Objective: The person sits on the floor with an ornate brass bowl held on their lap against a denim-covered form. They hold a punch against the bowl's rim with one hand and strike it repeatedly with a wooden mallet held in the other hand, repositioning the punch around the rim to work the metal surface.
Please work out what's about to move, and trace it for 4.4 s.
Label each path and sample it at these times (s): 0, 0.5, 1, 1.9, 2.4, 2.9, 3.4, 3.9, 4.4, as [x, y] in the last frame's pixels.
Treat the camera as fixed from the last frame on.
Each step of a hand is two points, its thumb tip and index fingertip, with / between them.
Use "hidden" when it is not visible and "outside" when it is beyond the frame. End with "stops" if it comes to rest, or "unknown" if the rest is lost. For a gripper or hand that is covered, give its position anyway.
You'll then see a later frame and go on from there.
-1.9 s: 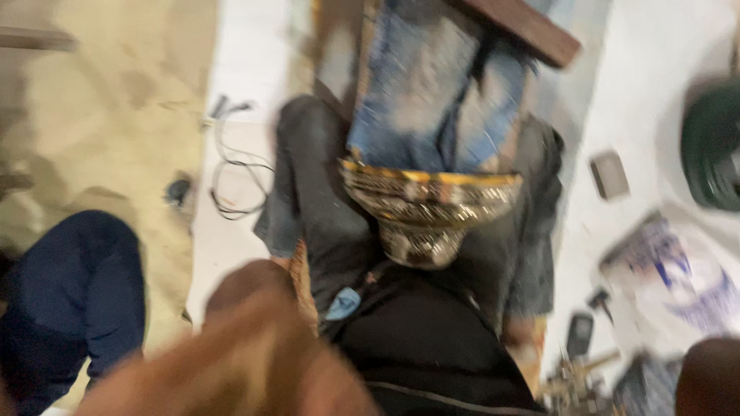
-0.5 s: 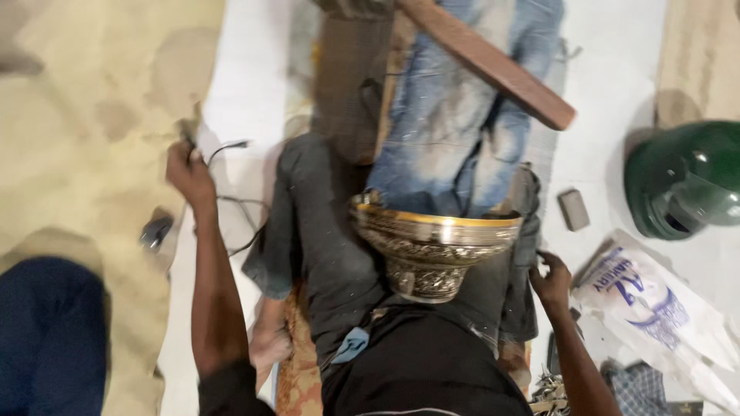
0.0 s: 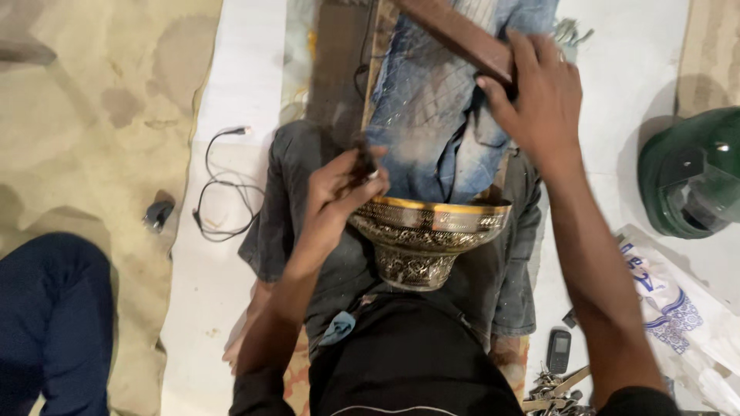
wooden mallet: [460, 37] [617, 192] [513, 265] [487, 264] [514, 213] [504, 253] [544, 244] [557, 250] [548, 253]
small dark metal punch: [367, 159] [359, 183] [345, 207] [402, 187] [447, 188] [445, 199] [468, 210] stops
left hand: [383, 173]/[386, 139] [352, 178]/[360, 167] [378, 206]/[381, 204] [404, 202]/[414, 176] [442, 201]/[455, 189] [428, 202]/[457, 183] [430, 219]/[471, 194] [436, 212]/[482, 200] [431, 211]/[477, 196]
right hand: [467, 61]/outside [515, 216]/[522, 190] [483, 279]/[460, 269] [467, 270]/[456, 247] [473, 241]/[489, 219] [492, 279]/[507, 255] [545, 294]/[576, 247] [575, 302]/[591, 250] [570, 301]/[577, 250]

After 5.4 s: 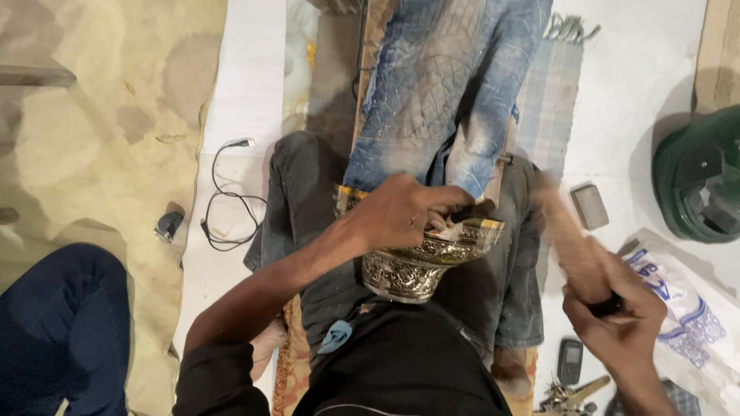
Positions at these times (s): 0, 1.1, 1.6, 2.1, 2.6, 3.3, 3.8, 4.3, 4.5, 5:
wooden mallet: [576, 248] [580, 244] [540, 239] [586, 223] [536, 233] [547, 232] [549, 228] [524, 228] [525, 226] [548, 215]
small dark metal punch: [468, 213] [465, 209] [458, 212] [450, 207] [447, 205] [441, 205] [442, 207] [433, 211] [433, 206] [432, 205]
left hand: [423, 220]/[469, 200] [430, 216]/[470, 191] [408, 219]/[452, 202] [410, 206]/[452, 194] [400, 214]/[439, 199] [408, 207]/[444, 191] [396, 217]/[439, 195] [397, 211]/[437, 199] [397, 213]/[434, 195] [386, 206]/[437, 193]
right hand: [573, 297]/[595, 247] [573, 292]/[585, 239] [560, 290]/[565, 239] [562, 269]/[579, 237] [559, 282]/[562, 231] [560, 280]/[555, 244] [559, 277]/[579, 220] [551, 274]/[546, 226] [559, 274]/[553, 222] [558, 265]/[576, 209]

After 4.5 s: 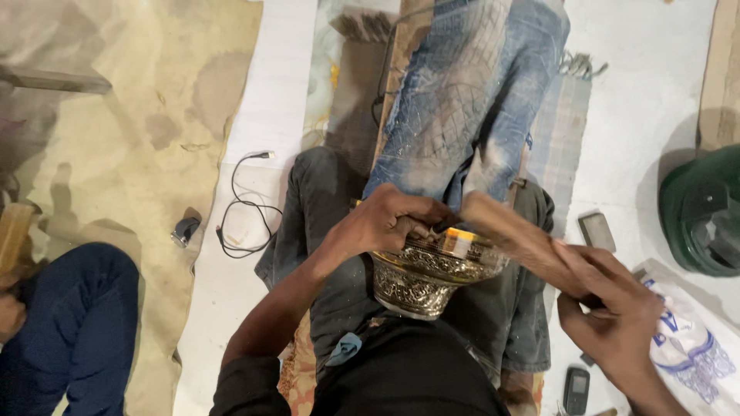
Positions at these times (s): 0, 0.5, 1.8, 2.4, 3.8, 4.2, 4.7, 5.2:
wooden mallet: [534, 248] [558, 238] [543, 228] [534, 227] [542, 217] [551, 212] [519, 223] [510, 221]
small dark metal punch: [445, 224] [444, 223] [435, 221] [435, 218] [424, 216] [423, 215] [424, 212] [418, 217]
left hand: [410, 229]/[447, 214] [399, 221]/[450, 211] [405, 222]/[440, 207] [399, 225]/[440, 209] [393, 215]/[427, 206] [389, 214]/[428, 204] [391, 216]/[428, 205] [385, 217]/[427, 202]
right hand: [567, 298]/[562, 246] [567, 288]/[586, 233] [556, 283]/[565, 223] [551, 284]/[558, 226] [549, 265]/[552, 220] [553, 265]/[565, 203] [566, 274]/[540, 214] [552, 269]/[524, 216]

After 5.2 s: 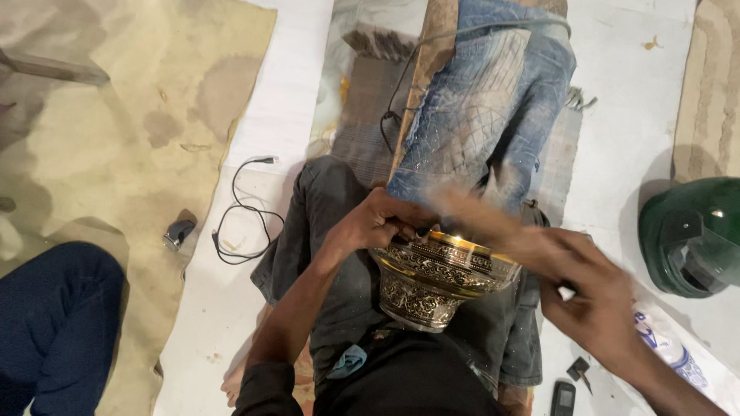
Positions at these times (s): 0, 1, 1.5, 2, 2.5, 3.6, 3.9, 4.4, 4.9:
wooden mallet: [515, 237] [517, 219] [510, 216] [529, 230] [521, 204] [526, 238] [501, 241] [488, 235] [500, 234]
small dark metal punch: [423, 229] [419, 221] [418, 220] [414, 221] [407, 223] hidden hidden hidden hidden
ornate brass bowl: [430, 274] [430, 274] [430, 274] [430, 274] [430, 274] [425, 278] [417, 275] [411, 271] [414, 268]
left hand: [389, 227]/[433, 214] [398, 220]/[428, 205] [391, 224]/[427, 208] [392, 220]/[423, 219] [396, 223]/[416, 210] [244, 315]/[230, 301] [245, 362]/[247, 331] [292, 322]/[282, 313] [296, 324]/[288, 331]
right hand: [552, 284]/[529, 233] [555, 264]/[524, 229] [550, 261]/[526, 202] [553, 256]/[512, 207] [539, 251]/[526, 189] [496, 283]/[502, 260] [477, 282]/[485, 260] [469, 271]/[477, 251] [470, 273]/[479, 255]

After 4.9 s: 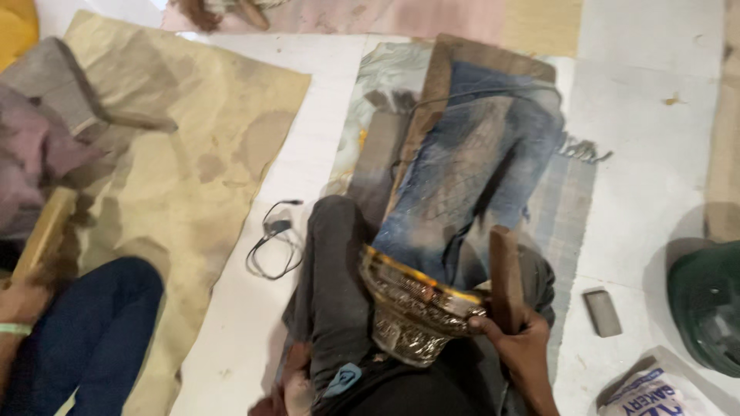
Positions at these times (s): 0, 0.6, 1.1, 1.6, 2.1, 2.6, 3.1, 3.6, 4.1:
wooden mallet: [506, 283] [536, 292] [539, 296] [550, 310] [555, 317] [555, 318] [555, 318] [548, 314] [525, 346]
small dark metal punch: hidden [275, 219] [287, 172] [335, 130] [336, 131] [348, 134] [343, 137] [354, 186] [368, 244]
ornate brass bowl: [419, 310] [429, 314] [430, 319] [431, 328] [432, 331] [430, 332] [432, 331] [425, 324] [425, 314]
wristwatch with dark strap: [276, 228] [281, 224] [294, 187] [339, 152] [353, 137] stops
left hand: [304, 354]/[297, 361] [299, 227]/[286, 210] [316, 169]/[298, 183] [364, 119]/[351, 137] [363, 112]/[361, 129] [370, 123]/[360, 125] [371, 134]/[362, 113] [337, 210]/[328, 201] [379, 266]/[380, 245]
right hand: [474, 320]/[485, 303] [491, 325]/[504, 308] [492, 329]/[507, 316] [496, 344]/[515, 324] [499, 349]/[518, 331] [498, 349]/[518, 328] [499, 349]/[518, 330] [493, 340]/[513, 330] [463, 387]/[486, 355]

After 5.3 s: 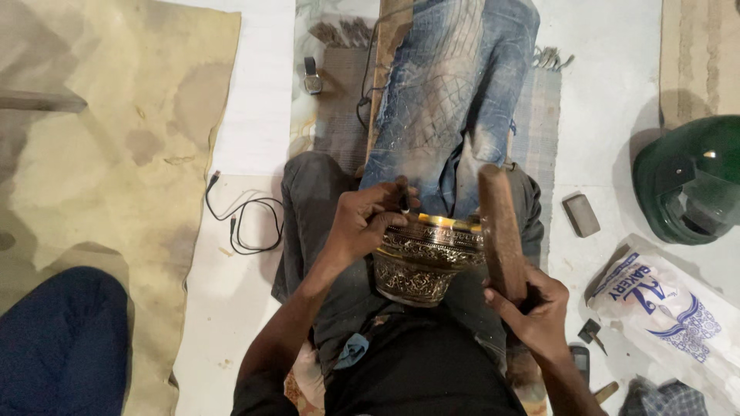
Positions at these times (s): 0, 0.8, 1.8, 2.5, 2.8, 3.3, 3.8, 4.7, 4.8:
wooden mallet: [502, 237] [482, 205] [472, 171] [476, 183] [477, 176] [471, 178] [468, 172] [440, 161] [448, 164]
small dark metal punch: [402, 194] [381, 202] [396, 206] [397, 208] [398, 204] [390, 207] [383, 203] [377, 204] [374, 203]
left hand: [396, 217]/[409, 199] [381, 205]/[390, 186] [394, 210]/[406, 193] [385, 217]/[404, 198] [387, 214]/[404, 198] [379, 215]/[398, 199] [380, 206]/[388, 191] [368, 213]/[389, 196] [364, 210]/[386, 192]
right hand: [491, 294]/[494, 274] [505, 252]/[498, 201] [527, 213]/[489, 155] [541, 214]/[490, 167] [537, 209]/[484, 162] [529, 206]/[462, 160] [530, 198]/[466, 158] [504, 182]/[431, 139] [501, 183]/[440, 146]

